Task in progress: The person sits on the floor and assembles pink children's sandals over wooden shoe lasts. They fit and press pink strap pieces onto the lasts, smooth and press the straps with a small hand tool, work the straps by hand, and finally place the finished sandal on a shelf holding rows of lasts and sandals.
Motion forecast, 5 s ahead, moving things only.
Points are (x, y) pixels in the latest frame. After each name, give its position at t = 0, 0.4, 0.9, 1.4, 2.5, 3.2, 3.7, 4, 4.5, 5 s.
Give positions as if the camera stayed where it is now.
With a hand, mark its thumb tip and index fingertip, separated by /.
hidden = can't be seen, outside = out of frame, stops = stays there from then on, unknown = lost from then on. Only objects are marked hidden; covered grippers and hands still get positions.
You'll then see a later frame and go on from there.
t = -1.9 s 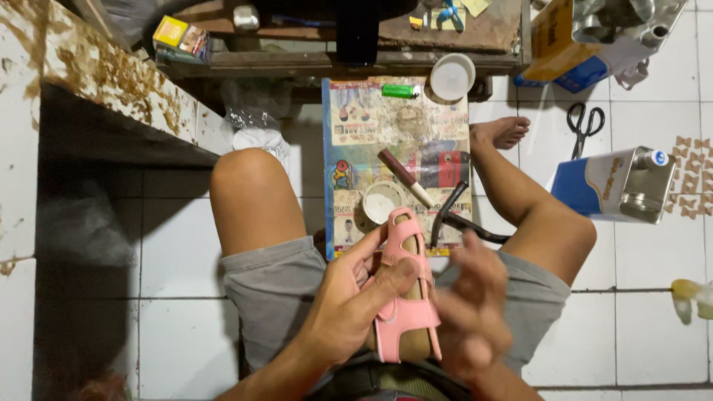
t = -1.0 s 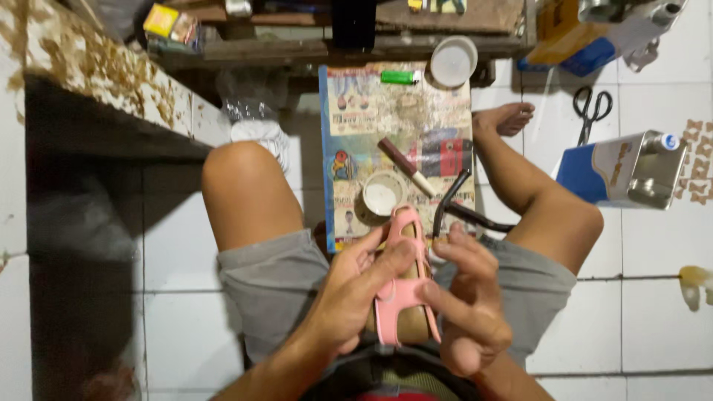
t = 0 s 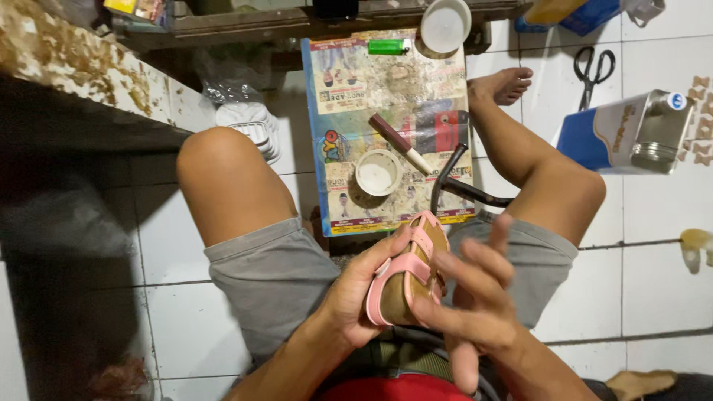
pink sandal on a wooden last: (409, 274) (402, 269) (404, 277) (412, 291) (434, 304) (439, 304) (450, 302) (449, 300) (445, 303) (437, 296)
left hand: (398, 226)/(433, 239) (401, 254)/(406, 199) (411, 272)/(397, 200) (423, 291)/(410, 212) (446, 350)/(433, 228) (447, 354)/(452, 241) (422, 332)/(464, 268) (414, 326)/(465, 276) (414, 326)/(463, 277) (425, 319)/(467, 315)
right hand: (479, 386)/(422, 300) (468, 353)/(422, 284) (484, 375)/(435, 288) (503, 379)/(440, 296) (500, 361)/(467, 291) (536, 365)/(473, 295) (535, 360)/(481, 294) (543, 368)/(474, 296) (529, 375)/(476, 306) (522, 372)/(472, 309)

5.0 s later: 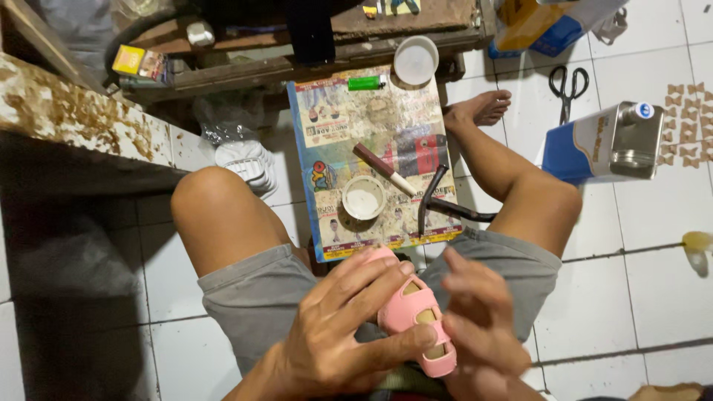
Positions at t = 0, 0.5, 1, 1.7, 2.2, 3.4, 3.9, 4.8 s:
pink sandal on a wooden last: (410, 311) (402, 309) (368, 278) (343, 255) (369, 272) (330, 256) (332, 262) (48, 363)
left hand: (404, 334)/(434, 326) (427, 347)/(444, 342) (377, 315)/(348, 258) (302, 219)/(358, 211) (343, 226)/(392, 235) (291, 216)/(341, 204) (289, 221)/(342, 208) (16, 351)/(58, 256)
right hand: (498, 380)/(446, 321) (525, 376)/(449, 315) (458, 302)/(417, 272) (434, 230)/(402, 231) (410, 364)/(371, 280) (470, 304)/(449, 249) (399, 370)/(373, 308) (247, 332)/(244, 193)

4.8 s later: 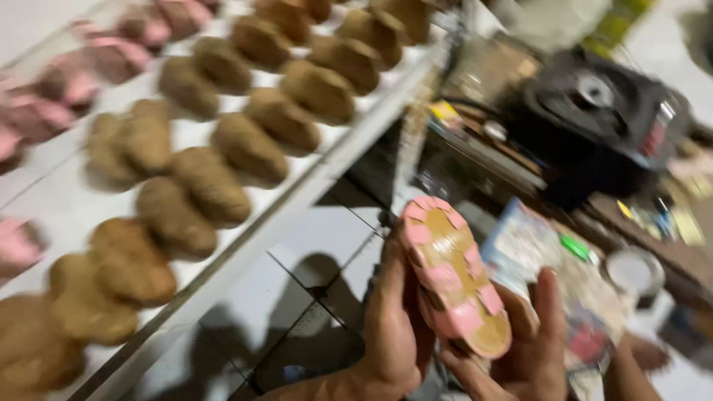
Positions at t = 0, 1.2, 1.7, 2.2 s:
pink sandal on a wooden last: (452, 278) (25, 199) hidden hidden
left hand: (389, 243)/(428, 214) (337, 278)/(350, 294) (424, 306)/(419, 324) (543, 300)/(534, 300)
right hand: (443, 351)/(551, 277) (63, 237)/(8, 130) (486, 195)/(539, 117) (564, 324)/(637, 315)

